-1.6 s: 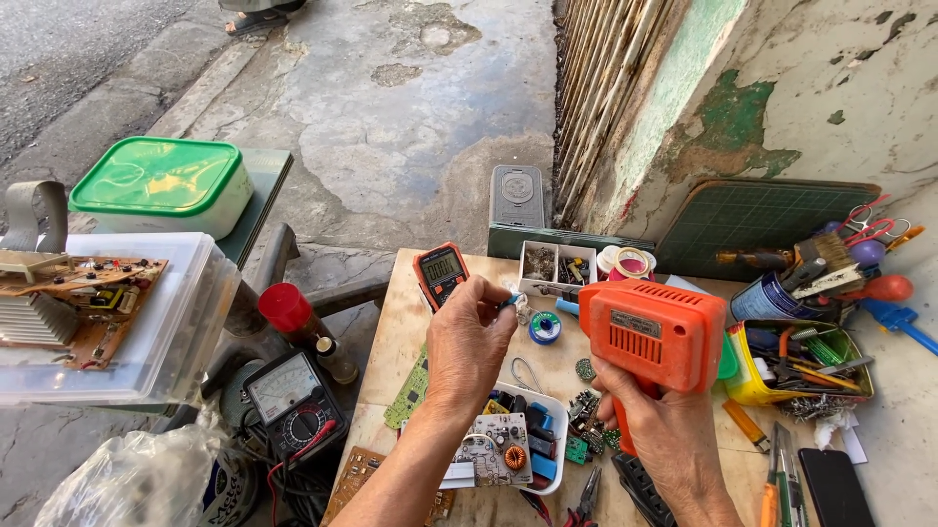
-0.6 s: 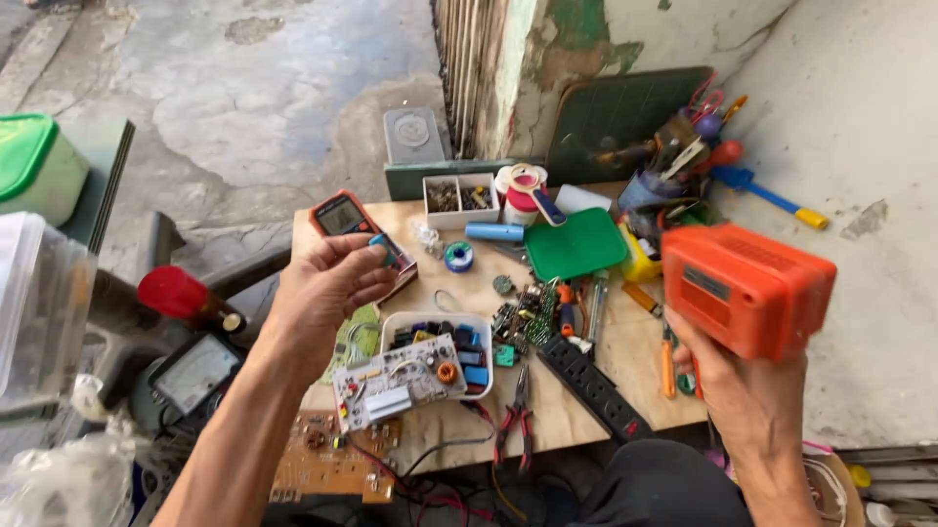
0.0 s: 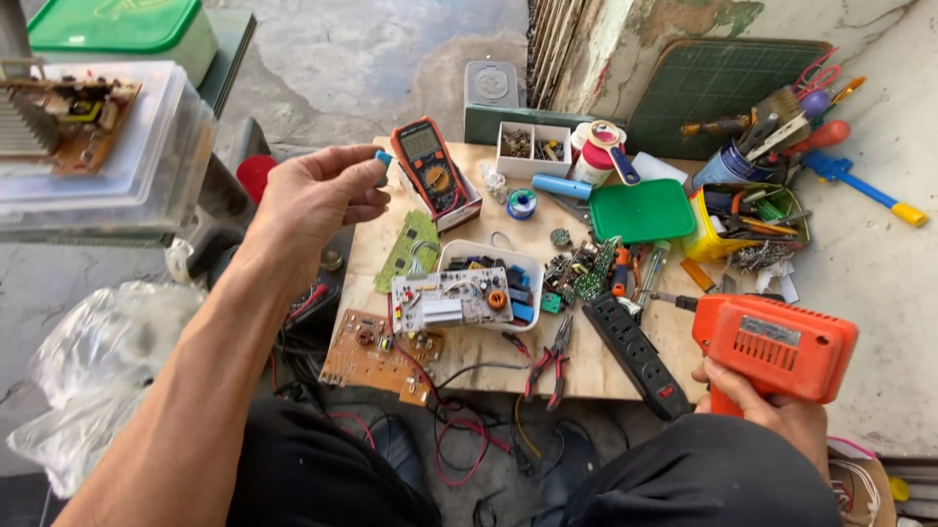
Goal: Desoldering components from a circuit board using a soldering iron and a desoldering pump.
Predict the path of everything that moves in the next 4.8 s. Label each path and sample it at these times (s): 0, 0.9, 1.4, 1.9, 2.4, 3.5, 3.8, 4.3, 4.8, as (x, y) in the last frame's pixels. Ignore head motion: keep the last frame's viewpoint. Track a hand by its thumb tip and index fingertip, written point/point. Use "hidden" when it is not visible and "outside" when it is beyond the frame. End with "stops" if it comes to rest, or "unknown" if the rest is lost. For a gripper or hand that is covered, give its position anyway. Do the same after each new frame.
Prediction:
orange soldering gun: (769, 348) (764, 357) (782, 393) (783, 390) (802, 396) (770, 380) stops
small blue capacitor: (383, 158) (504, 362) (586, 372) (597, 360) (569, 358) hidden hidden hidden hidden
left hand: (383, 165)/(387, 160) (502, 362)/(494, 361) (584, 367)/(577, 370) (595, 356)/(589, 358) (566, 355)/(563, 357) (465, 302)/(470, 299) stops
right hand: (712, 365)/(708, 360) (704, 362)/(700, 363) (715, 386)/(700, 393) (715, 381)/(700, 390) (730, 379)/(717, 386) (703, 373)/(700, 374) stops

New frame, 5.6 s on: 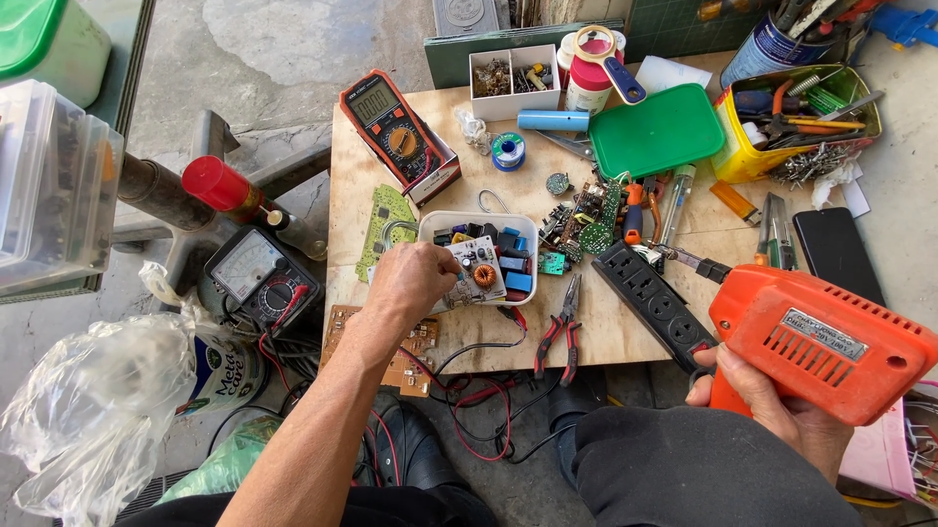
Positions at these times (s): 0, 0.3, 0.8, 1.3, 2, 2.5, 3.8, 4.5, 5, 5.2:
orange soldering gun: (818, 344) (817, 344) (817, 343) (814, 339) (807, 309) (808, 317) (810, 318) (812, 318) (766, 319) (758, 318)
small blue capacitor: hidden hidden (460, 274) (510, 291) (627, 330) (639, 341) (648, 347) (440, 237) (452, 268) (453, 272)
left hand: (448, 278)/(459, 273) (448, 279)/(459, 274) (449, 276)/(459, 272) (449, 268)/(455, 265) (628, 328)/(622, 315) (641, 338)/(644, 314) (647, 348)/(652, 330) (440, 252)/(443, 232) (442, 270)/(448, 261) (440, 276)/(451, 270)
right hand: (724, 343)/(723, 344) (727, 344)/(718, 348) (726, 341)/(723, 346) (721, 338)/(702, 351) (674, 340)/(668, 304) (668, 350)/(659, 309) (676, 358)/(678, 320) (689, 344)/(687, 315) (665, 348)/(672, 308) (657, 351)/(657, 317)

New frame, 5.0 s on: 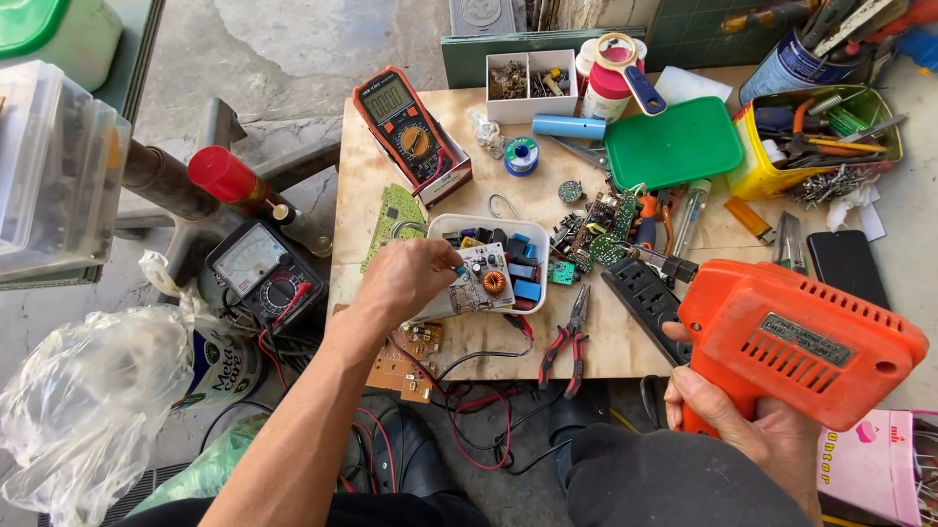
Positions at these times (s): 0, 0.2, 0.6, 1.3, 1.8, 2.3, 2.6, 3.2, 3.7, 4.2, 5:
orange soldering gun: (794, 346) (783, 342) (796, 352) (881, 346) (782, 305) (838, 345) (831, 376) (799, 375) (695, 367) (677, 341) (696, 331)
small blue capacitor: (460, 271) (461, 275) (456, 237) (605, 325) (600, 332) stops
black power strip: (645, 306) (645, 306) (645, 306) (645, 306) (645, 306) (692, 319) (702, 309) (729, 286) (720, 302) stops
left hand: (451, 273)/(458, 264) (449, 279)/(460, 274) (455, 250)/(455, 232) (604, 321)/(605, 321) (580, 382)/(572, 362) (674, 360)/(630, 326) (678, 344)/(666, 347) (687, 345)/(679, 321) (603, 388)/(619, 342) (594, 393)/(588, 338) (572, 436)/(576, 415)
right hand: (685, 369)/(692, 328) (675, 371)/(676, 336) (683, 374)/(677, 331) (777, 365)/(771, 349) (763, 307)/(728, 314) (818, 371)/(762, 384) (790, 406)/(732, 422) (744, 400)/(690, 421) (660, 370)/(638, 394) (714, 348)/(665, 377) (691, 369)/(703, 373)

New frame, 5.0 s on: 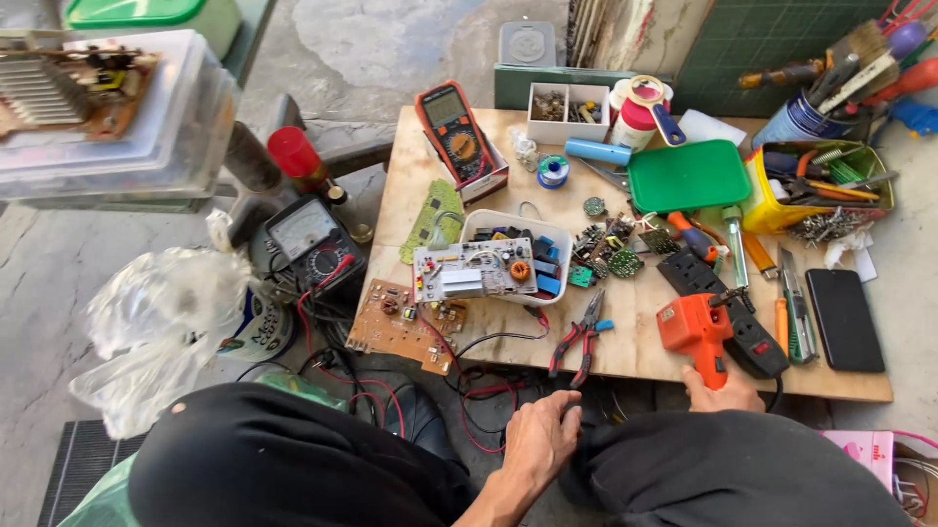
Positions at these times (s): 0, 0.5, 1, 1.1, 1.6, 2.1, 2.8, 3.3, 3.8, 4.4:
white and green circuit board: (473, 269) (473, 269) (473, 269) (473, 269) (475, 267) (490, 251) (464, 243) (481, 226) (481, 229) (449, 263)
small rounded green circuit board: (434, 220) (434, 220) (434, 220) (434, 220) (434, 220) (434, 220) (439, 203) (421, 241) (417, 245) hidden
left hand: (572, 411)/(577, 396) (508, 398)/(515, 397) (531, 362)/(537, 363) (518, 351)/(542, 364) (461, 265)/(463, 279) (463, 260)/(462, 260) (413, 233)/(445, 239) (449, 243)/(449, 249) (473, 243)/(469, 239) (451, 270)/(442, 273)

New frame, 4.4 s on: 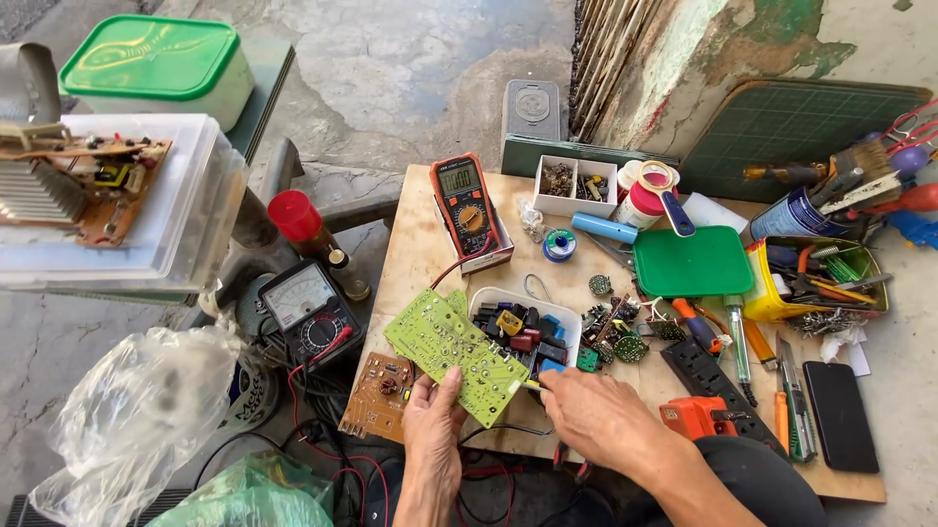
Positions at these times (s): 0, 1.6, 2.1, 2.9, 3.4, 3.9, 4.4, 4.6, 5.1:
white and green circuit board: (456, 356) (528, 340) stops
blue desoldering pump with yellow cap: (915, 222) (915, 222) (915, 222) outside (906, 265) (858, 274) (423, 328) (426, 352) (377, 360)
left hand: (460, 370)/(448, 366) (533, 354)/(479, 330) (524, 360)/(499, 322) (527, 369)/(510, 327) (538, 371)/(507, 326) (592, 339)/(567, 274) (471, 310)/(457, 285) (470, 356)/(434, 301) (449, 351)/(424, 318)

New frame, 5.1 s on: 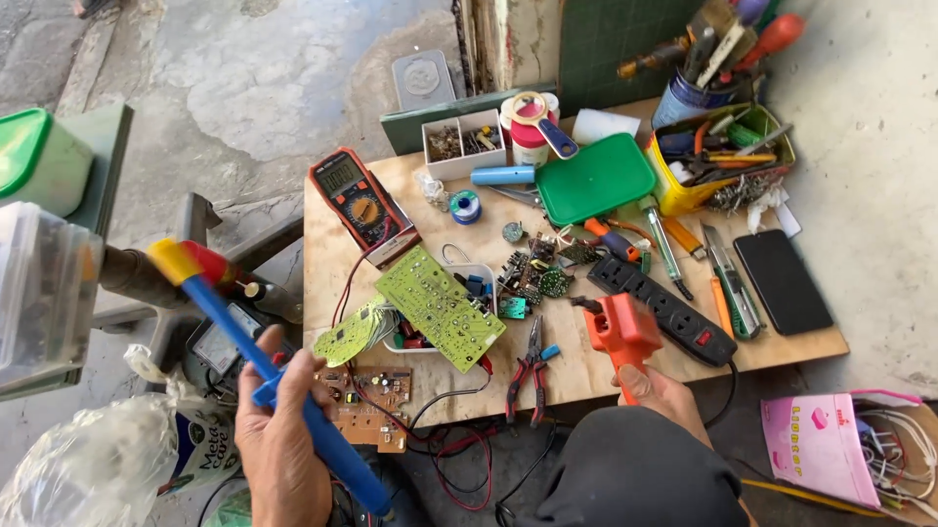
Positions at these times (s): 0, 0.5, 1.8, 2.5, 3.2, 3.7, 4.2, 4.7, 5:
orange soldering gun: (621, 331) (612, 329) (523, 311) stops
blue desoldering pump with yellow cap: (276, 384) (409, 293) (426, 294) stops
left hand: (308, 355)/(285, 331) (438, 303)/(407, 276) stops
right hand: (622, 367)/(617, 390) (605, 369)/(566, 355) (502, 351)/(505, 340) stops

